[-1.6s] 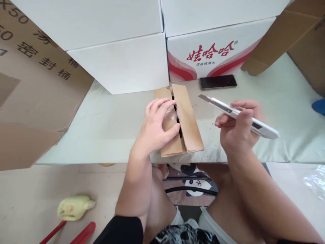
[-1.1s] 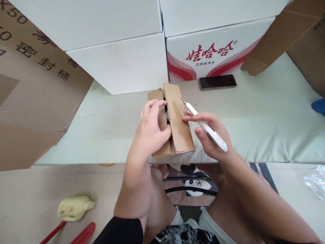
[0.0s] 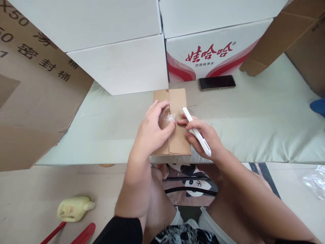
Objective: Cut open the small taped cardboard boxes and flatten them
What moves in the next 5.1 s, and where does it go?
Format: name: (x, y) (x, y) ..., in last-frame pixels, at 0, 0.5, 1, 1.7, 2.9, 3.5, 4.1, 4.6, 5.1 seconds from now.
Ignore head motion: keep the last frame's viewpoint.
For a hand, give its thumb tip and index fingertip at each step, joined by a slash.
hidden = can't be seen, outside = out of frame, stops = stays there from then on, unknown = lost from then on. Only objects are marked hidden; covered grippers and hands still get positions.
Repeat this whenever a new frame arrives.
white utility knife: (197, 131) (196, 130) (199, 127) (210, 122) (219, 123) (211, 126) (209, 124) (202, 124) (202, 130)
left hand: (172, 121)/(172, 107) (178, 134)/(174, 118) (188, 147)/(179, 119) (194, 147)/(180, 121) (194, 147)/(179, 119) (193, 145)/(180, 120) stops
right hand: (185, 135)/(183, 132) (186, 135)/(184, 131) (187, 129)/(186, 123) (190, 121)/(185, 114) (193, 118)/(191, 118) (187, 120)/(186, 122) (187, 120)/(184, 123) (183, 121)/(181, 124) (183, 121)/(184, 125)

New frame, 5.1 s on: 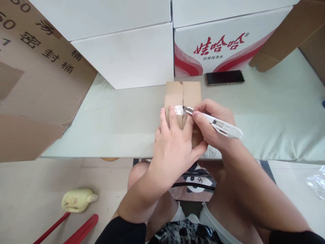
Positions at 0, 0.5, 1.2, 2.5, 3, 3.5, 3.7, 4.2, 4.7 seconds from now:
white utility knife: (213, 123) (226, 119) (222, 117) (230, 130) (207, 138) (206, 140) (207, 142) (208, 141) (213, 139)
left hand: (203, 139)/(190, 114) (203, 140)/(190, 117) (202, 140)/(189, 116) (209, 143)/(194, 115) (198, 139)/(192, 117) (196, 138)/(190, 119) (195, 137)/(190, 118) (199, 137)/(192, 116) (202, 137)/(195, 115)
right hand: (193, 114)/(194, 118) (202, 115)/(196, 116) (201, 114)/(196, 114) (204, 120)/(199, 120) (190, 127)/(189, 128) (191, 127)/(190, 129) (190, 128)/(190, 132) (192, 130)/(190, 133) (194, 129)/(192, 133)

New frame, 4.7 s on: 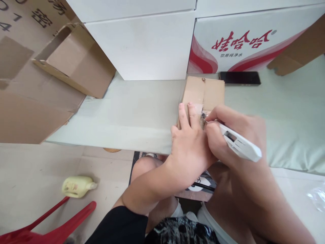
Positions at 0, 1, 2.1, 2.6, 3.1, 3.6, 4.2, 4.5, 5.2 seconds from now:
small taped cardboard box: (203, 108) (204, 108) (209, 110) (192, 108) (195, 108) (216, 109) (229, 111) (210, 113) (205, 112)
white utility knife: (234, 139) (245, 143) (251, 108) (215, 113) (220, 110) (224, 106) (232, 101) (237, 97) (237, 97)
left hand: (215, 137)/(208, 113) (217, 136)/(209, 114) (205, 127)/(201, 91) (182, 112)/(171, 87) (178, 103)/(175, 94) (201, 104)/(193, 95) (199, 113)/(199, 116) (194, 108)/(190, 129) (199, 115)/(201, 131)
right hand: (212, 127)/(209, 131) (218, 128)/(215, 134) (235, 100)/(231, 94) (217, 115)/(210, 106) (227, 103)/(222, 98) (213, 132)/(228, 91) (273, 120)/(262, 124) (252, 137)/(236, 142) (207, 139)/(204, 136)

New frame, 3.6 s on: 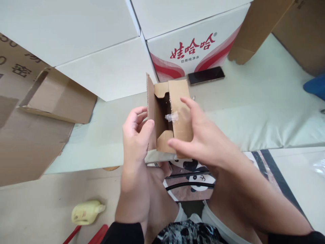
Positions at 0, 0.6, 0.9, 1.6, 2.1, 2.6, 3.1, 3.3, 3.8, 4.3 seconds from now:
small taped cardboard box: (170, 117) (175, 118) (153, 126) (149, 126) (150, 132) (155, 135) (159, 135) (158, 133) (142, 101) (151, 115)
white utility knife: (189, 109) (190, 105) stops
left hand: (153, 117)/(148, 110) (154, 125)/(156, 126) (136, 126)/(145, 141) (125, 136)/(146, 144) (84, 119)/(123, 123) (113, 125)/(138, 127) (133, 136)/(125, 128) (129, 137)/(118, 140) (84, 113)/(105, 108) (107, 110)/(118, 111)
right hand: (170, 138)/(176, 100) (207, 119)/(198, 124) (188, 139)/(176, 147) (160, 147)/(163, 144) (174, 140)/(182, 144) (184, 141)/(184, 146) (223, 117)/(209, 129) (227, 111)/(214, 126) (205, 111)/(203, 100) (185, 119)/(185, 98)

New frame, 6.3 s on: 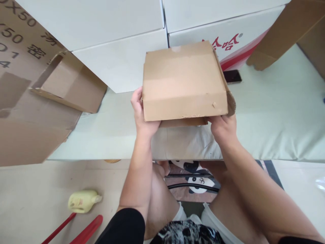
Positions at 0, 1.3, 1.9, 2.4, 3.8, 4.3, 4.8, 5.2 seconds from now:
small taped cardboard box: (185, 85) (214, 77) (143, 40) outside outside outside outside outside
left hand: (169, 107)/(143, 86) (191, 133)/(178, 102) (185, 104)/(178, 89) (244, 128)/(249, 94) (205, 122)/(202, 109) (205, 127)/(207, 113) (206, 128)/(207, 115) (208, 128)/(208, 110)
right hand: (209, 107)/(209, 99) (216, 103)/(212, 101) (188, 128)/(183, 103) (217, 103)/(212, 97) (296, 65)/(310, 56) (269, 59)/(273, 55) (269, 60)/(271, 58) (261, 63)/(272, 55)

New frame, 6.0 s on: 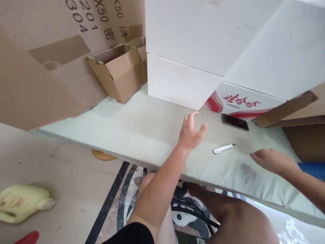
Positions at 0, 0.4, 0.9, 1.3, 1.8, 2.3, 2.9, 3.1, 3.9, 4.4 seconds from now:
small open cardboard box: (118, 72) (118, 72) (128, 73) (144, 97) (214, 122) (203, 126) (199, 133) (200, 135) (200, 128) (202, 128)
left hand: (205, 125)/(198, 114) (160, 110)/(160, 108) (131, 111)/(133, 112) (110, 111)/(111, 111) (178, 111)/(178, 114) (203, 106)/(194, 101) (205, 107)/(195, 99) (216, 111)/(203, 102) (201, 115)/(190, 105) (212, 114)/(194, 100)
right hand: (249, 150)/(254, 155) (158, 102)/(154, 102) (121, 84)/(115, 77) (163, 99)/(160, 97) (239, 135)/(245, 136) (248, 152)/(250, 154) (256, 158)/(261, 162) (255, 161)/(254, 163) (248, 150)/(252, 136) (238, 146)/(259, 141)

